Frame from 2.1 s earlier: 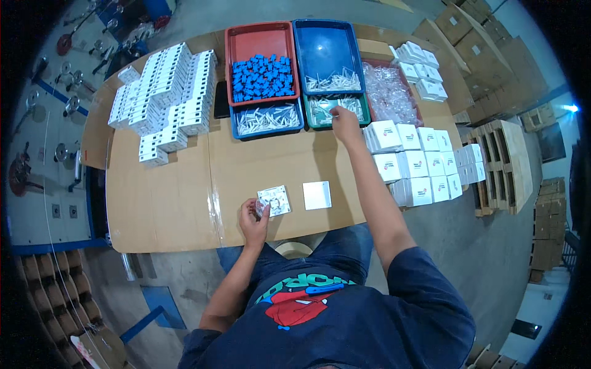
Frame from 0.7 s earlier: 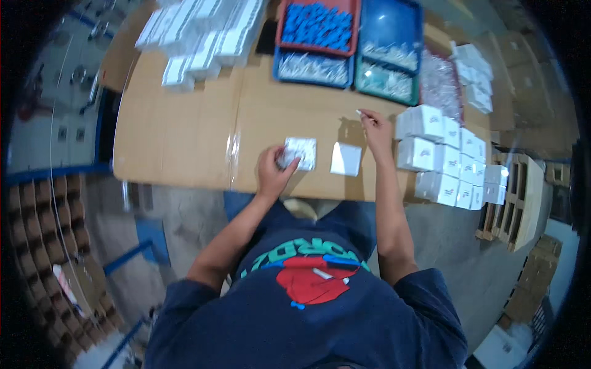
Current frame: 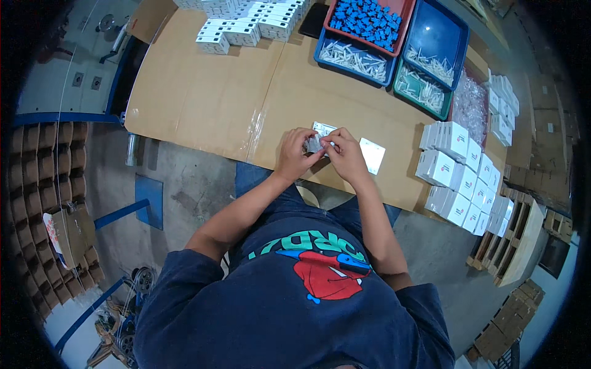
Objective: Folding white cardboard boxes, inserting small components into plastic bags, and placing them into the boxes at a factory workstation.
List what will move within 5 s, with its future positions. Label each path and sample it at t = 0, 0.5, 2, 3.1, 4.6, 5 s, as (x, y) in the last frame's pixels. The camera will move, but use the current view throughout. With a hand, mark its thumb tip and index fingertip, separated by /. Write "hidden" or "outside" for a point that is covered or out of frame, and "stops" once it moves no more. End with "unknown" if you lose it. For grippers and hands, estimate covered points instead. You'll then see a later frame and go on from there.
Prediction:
small clear plastic bag: (313, 144) (314, 145) (306, 147) (307, 143) (308, 141) (330, 132)
small white plastic pin: hidden hidden hidden (431, 53) (312, 133) hidden
left hand: (322, 151)/(315, 134) (321, 151)/(313, 134) (314, 149)/(308, 133) (314, 145)/(308, 128) (318, 144)/(312, 126) (323, 135)/(326, 130)
right hand: (323, 146)/(323, 141) (321, 148)/(322, 144) (435, 66)/(434, 67) (427, 53)/(428, 52) (316, 135)/(316, 132) (341, 129)/(341, 127)

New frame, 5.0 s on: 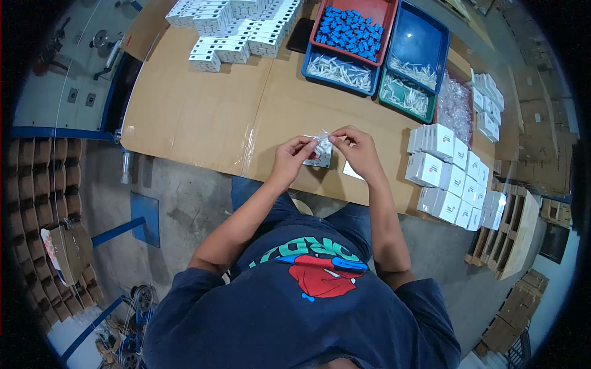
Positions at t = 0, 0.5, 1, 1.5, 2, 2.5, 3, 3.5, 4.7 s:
small clear plastic bag: (320, 143) (316, 143) (300, 140) (297, 144) (320, 135) (332, 145) (334, 147) (351, 140) (348, 156)
thin white plastic stick: hidden hidden hidden (349, 81) (348, 122) (342, 138) hidden hidden hidden
left hand: (314, 146)/(317, 141) (326, 150)/(318, 128) (310, 143)/(303, 123) (305, 149)/(297, 131) (330, 141)/(321, 119) (340, 153)/(335, 128) (342, 155)/(340, 131) (343, 149)/(348, 137) (346, 148)/(346, 147)
right hand: (331, 140)/(331, 138) (328, 142)/(329, 139) (347, 86)/(347, 84) (351, 82)/(353, 84) (358, 126)/(355, 120) (351, 144)/(353, 139) (348, 151)/(350, 147) (362, 140)/(361, 139) (357, 155)/(358, 152)

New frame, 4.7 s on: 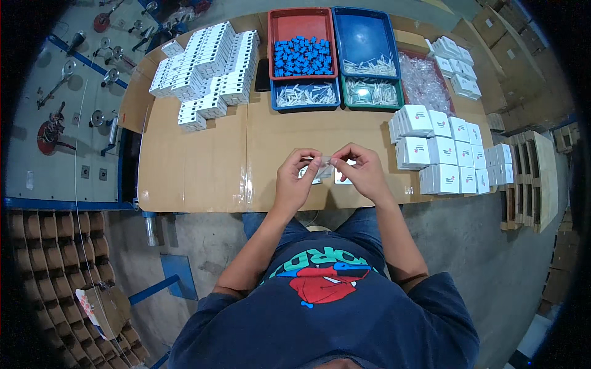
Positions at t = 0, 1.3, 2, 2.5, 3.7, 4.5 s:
small clear plastic bag: (325, 165) (304, 174) (310, 175) (314, 170) stops
left hand: (319, 159)/(320, 158) (299, 175)/(300, 172) (307, 183)/(306, 177) (310, 177)/(308, 171) (315, 176)/(310, 172) (318, 190)/(293, 160)
right hand: (333, 161)/(333, 159) (313, 175)/(310, 172) (316, 175)/(315, 172) (318, 167)/(319, 164) (323, 169)/(320, 166) (319, 120)/(322, 119)

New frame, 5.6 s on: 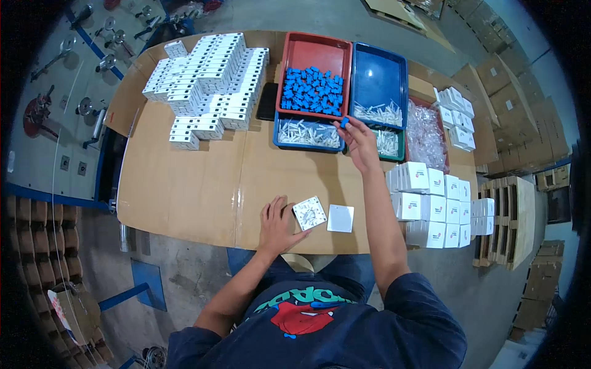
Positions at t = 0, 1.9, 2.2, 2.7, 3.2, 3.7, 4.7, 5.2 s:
white square plastic box base: (309, 213) (307, 215) (296, 205) (310, 215) (315, 218) (313, 223) (330, 229) (341, 237)
white square lid with logo: (341, 219) (341, 219) (338, 215) (361, 209) (336, 221) (323, 226) (333, 237) (345, 241)
small clear plastic bag: (309, 214) (308, 215) (297, 208) (311, 217) (316, 220) hidden hidden hidden
small blue plastic component: (344, 122) (298, 209) (283, 198) (294, 205) (303, 210) hidden hidden hidden
left hand: (308, 230)/(292, 205) (305, 229)/(296, 202) (297, 222)/(278, 192) (291, 204)/(309, 199) (290, 204)/(312, 195) (299, 208)/(321, 199) (333, 239)/(333, 224) (340, 252)/(341, 224)
right hand: (348, 125)/(345, 117) (318, 216)/(321, 200) (338, 217)/(352, 213) (370, 203)/(358, 185) (324, 230)/(337, 196) (311, 236)/(325, 201) (355, 202)/(338, 217) (379, 205)/(348, 221)

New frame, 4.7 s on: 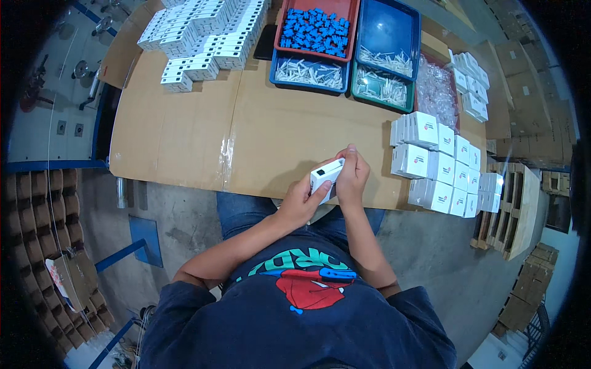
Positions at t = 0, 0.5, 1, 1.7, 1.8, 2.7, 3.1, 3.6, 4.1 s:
white square plastic box base: (325, 173) (336, 182) (331, 181) (311, 162) (309, 162) (283, 107) (235, 38) (227, 33) hidden
white square lid with logo: (327, 180) (339, 185) (335, 184) (316, 158) (315, 158) hidden hidden hidden hidden
left hand: (328, 184)/(329, 168) (335, 200)/(337, 168) (332, 191)/(330, 170) (314, 163)/(317, 157) (311, 161)/(315, 156) (250, 182)/(250, 183) (241, 200)/(239, 202) (240, 203)/(239, 204) (207, 199)/(214, 205)
right hand: (354, 145)/(335, 161) (382, 150)/(345, 166) (377, 145)/(342, 162) (335, 128)/(326, 150) (328, 128)/(325, 150) (288, 113)/(288, 106) (228, 37)/(237, 30) (220, 33)/(230, 27) (236, 62)/(241, 60)

